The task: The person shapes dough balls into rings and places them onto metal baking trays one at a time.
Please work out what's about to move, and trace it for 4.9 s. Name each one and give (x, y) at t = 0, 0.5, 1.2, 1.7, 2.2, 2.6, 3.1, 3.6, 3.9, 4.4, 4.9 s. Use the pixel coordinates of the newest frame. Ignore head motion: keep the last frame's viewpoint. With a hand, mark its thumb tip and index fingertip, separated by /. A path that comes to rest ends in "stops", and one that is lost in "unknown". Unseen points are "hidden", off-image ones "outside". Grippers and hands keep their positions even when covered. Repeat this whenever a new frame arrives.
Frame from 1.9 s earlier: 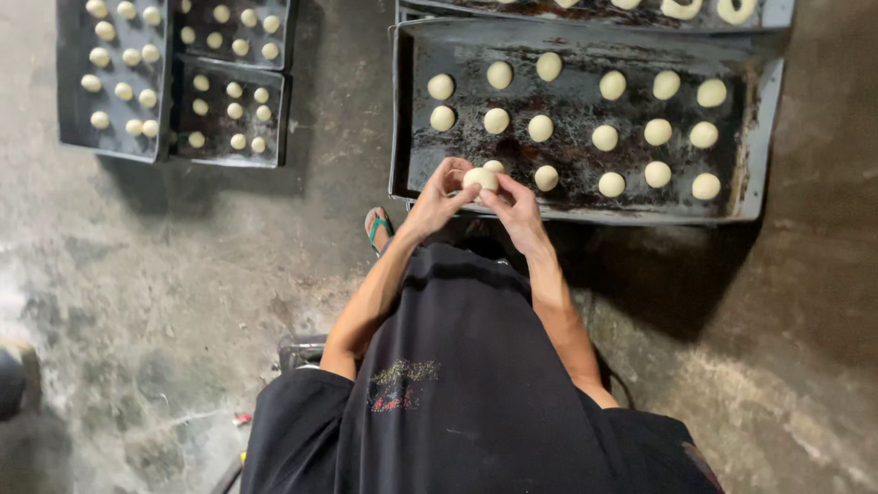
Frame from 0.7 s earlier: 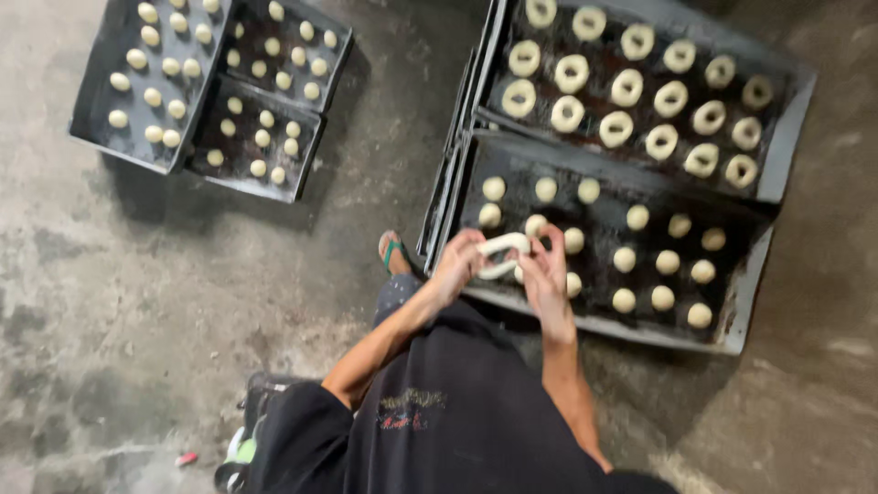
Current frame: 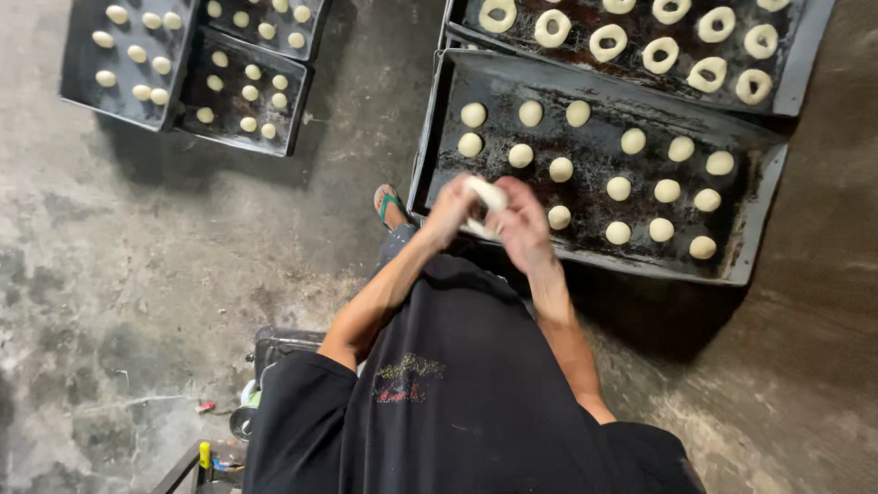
dough ball shaped into a ring: (484, 204) (476, 222) (461, 192) stops
dough ball shaped into a ring: (469, 144) (469, 144) (461, 153) (513, 191) (517, 218) (509, 202) (482, 196) (477, 228) (470, 234) (484, 167) (482, 150)
dough ball shaped into a ring: (473, 114) (473, 114) (473, 114) (473, 114) (473, 114) (473, 114) (473, 114) (473, 114) (473, 114) (473, 114) (497, 113)
left hand: (479, 188)/(484, 185) (462, 214)/(457, 214) (460, 189)/(452, 167) (503, 199)/(503, 175) (505, 212)/(512, 187) (500, 207)/(508, 192) (476, 184)/(482, 192) (474, 204)/(474, 209) (463, 208)/(464, 209) (477, 169)/(470, 161) (500, 141)/(490, 134)
right hand: (502, 215)/(501, 187) (489, 225)/(489, 219) (466, 180)/(474, 172) (508, 203)/(512, 190) (517, 225)/(525, 206) (525, 204)/(539, 172) (496, 199)/(492, 193) (486, 249)/(481, 235) (475, 263)/(471, 251) (487, 169)/(495, 161) (515, 192)/(519, 178)

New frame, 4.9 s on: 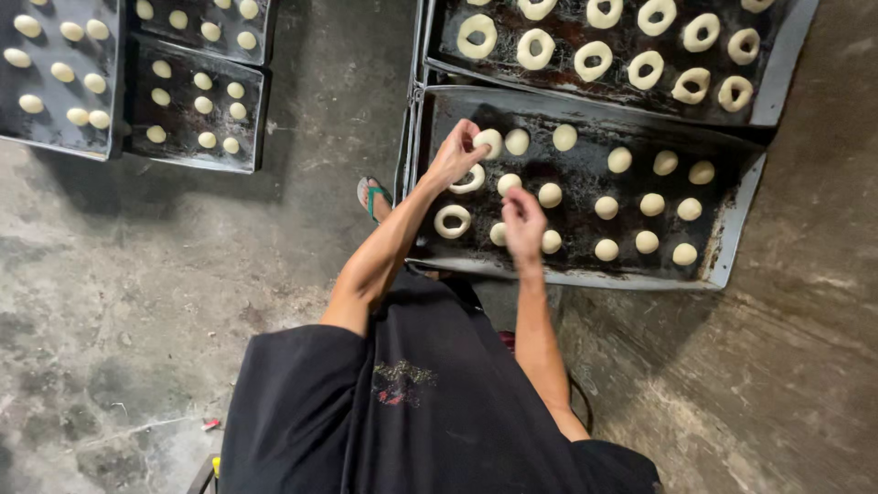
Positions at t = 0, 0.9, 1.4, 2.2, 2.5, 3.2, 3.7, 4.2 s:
dough ball shaped into a ring: (487, 143) (509, 261) (509, 249) (516, 230) (490, 211) (453, 91) stops
dough ball shaped into a ring: (517, 141) (517, 141) (517, 141) (517, 141) (517, 141) (514, 129) (518, 174) (545, 244)
left hand: (484, 147)/(473, 139) (496, 216)/(488, 196) (480, 215)/(478, 193) (495, 214)/(497, 216) (472, 201)/(472, 201) (482, 161)/(475, 139) (508, 183)/(508, 148) (528, 218)/(534, 199)
right hand: (504, 200)/(507, 185) (513, 234)/(528, 203) (520, 221)/(529, 194) (524, 207)/(518, 196) (508, 199)/(506, 191) (513, 151)/(519, 139) (513, 183)/(521, 170) (545, 253)/(579, 225)

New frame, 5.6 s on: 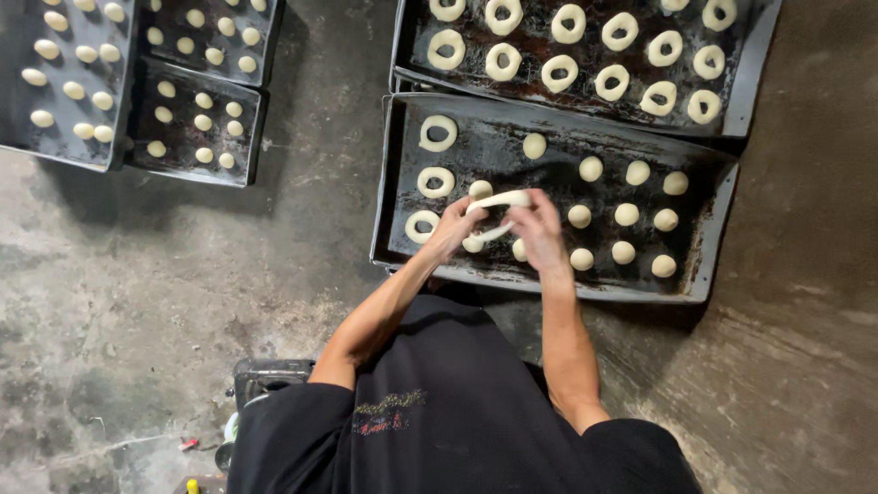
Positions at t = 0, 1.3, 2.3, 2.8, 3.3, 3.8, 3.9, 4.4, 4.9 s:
dough ball shaped into a ring: (497, 214) (472, 121) stops
dough ball shaped into a ring: (480, 191) (499, 199) (552, 260) (543, 232) (479, 233) (464, 172) stops
dough ball shaped into a ring: (472, 243) (472, 243) (472, 243) (472, 243) (472, 243) (455, 215) (459, 213) (511, 244) (519, 277)
left hand: (481, 209)/(484, 206) (496, 201)/(493, 190) (517, 246)/(520, 232) (513, 212)/(514, 205) (462, 213)/(460, 214) (458, 221)/(446, 204) (463, 220)/(452, 211) (503, 242)/(503, 227) (505, 265)/(506, 251)
right hand: (515, 210)/(515, 199) (505, 206)/(510, 190) (575, 267)/(582, 218) (564, 230)/(559, 218) (494, 239)/(492, 228) (494, 187)/(494, 165) (490, 204)/(490, 190) (516, 235)/(519, 225) (521, 288)/(544, 252)

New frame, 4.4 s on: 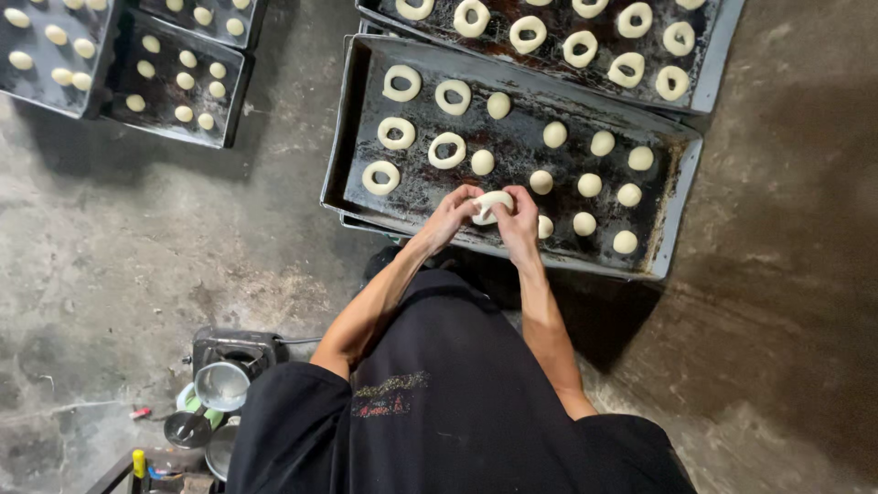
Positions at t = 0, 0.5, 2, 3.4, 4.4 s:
dough ball shaped into a ring: (491, 207) (496, 236) (456, 190) (430, 179) (430, 179)
dough ball shaped into a ring: (488, 211) (488, 211) hidden (502, 224) (500, 217)
left hand: (482, 209)/(484, 196) (482, 233)/(484, 220) (449, 199)/(441, 173) (490, 220)/(490, 212) (494, 194)/(497, 197)
right hand: (495, 204)/(499, 195) (497, 250)/(521, 216) (478, 198)/(492, 171) (507, 228)/(528, 202) (516, 226)/(511, 212)

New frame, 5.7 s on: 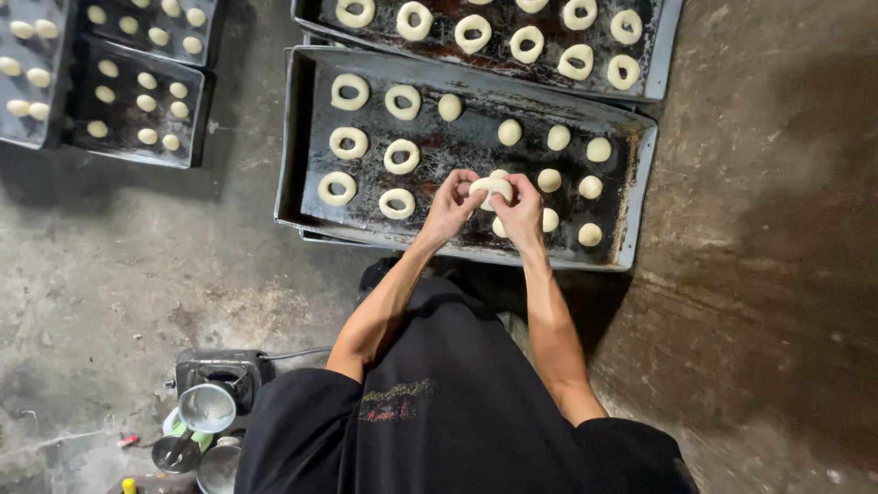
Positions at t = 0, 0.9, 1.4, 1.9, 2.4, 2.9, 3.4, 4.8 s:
dough ball shaped into a ring: (490, 191) (480, 263) (459, 230) (447, 168) (432, 157) stops
dough ball shaped into a ring: (450, 107) (450, 107) (450, 107) (450, 107) (469, 126) (481, 212) (487, 272) (460, 183)
left hand: (483, 192)/(478, 180) (465, 253)/(467, 234) (445, 217)/(450, 215) (440, 174)/(426, 159) (471, 136)/(460, 125) (472, 215)/(470, 196) (475, 252)/(478, 237) (442, 178)/(448, 180)
right hand: (492, 193)/(496, 181) (497, 271)/(499, 237) (465, 222)/(458, 215) (455, 171)/(462, 157) (490, 170)/(494, 153) (491, 210)/(497, 198) (495, 283)/(516, 239) (470, 186)/(466, 180)

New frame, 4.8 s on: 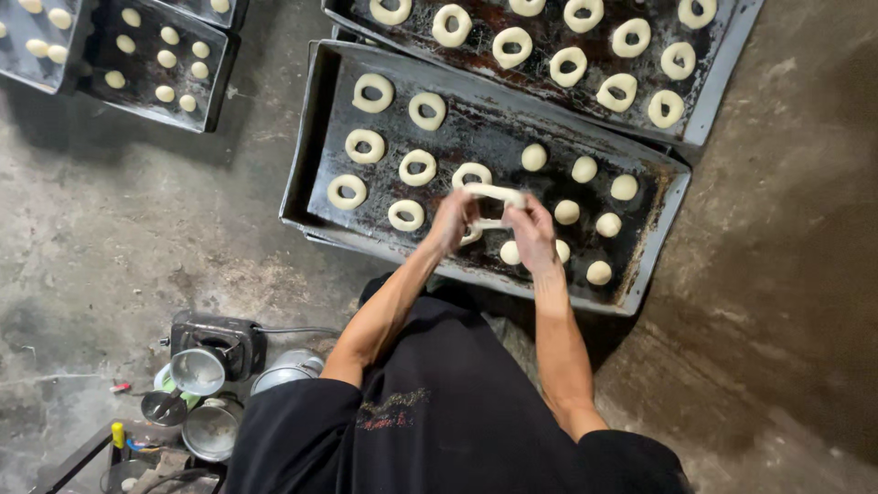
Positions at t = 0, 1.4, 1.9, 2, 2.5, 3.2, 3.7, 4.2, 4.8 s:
dough ball shaped into a ring: (491, 207) (479, 127) stops
dough ball shaped into a ring: (534, 158) (512, 205) (520, 259) (523, 263) (521, 264) (524, 176) (527, 150) stops
dough ball shaped into a ring: (512, 205) (512, 205) (512, 205) (512, 205) (512, 205) (517, 200) (519, 196) (540, 264) (548, 300)
left hand: (473, 194)/(478, 197) (501, 208)/(510, 187) (509, 255)/(516, 237) (509, 261)/(518, 245) (510, 256)/(513, 241) (521, 170)/(515, 164) (524, 204)/(514, 191) (532, 261)/(534, 252) (541, 285)/(543, 271)
right hand: (501, 214)/(498, 207) (515, 204)/(521, 197) (522, 288)/(547, 259) (528, 292)/(556, 263) (533, 276)/(542, 253) (538, 172)/(542, 164) (535, 202)/(541, 186) (545, 271)/(554, 266) (557, 324)/(588, 308)

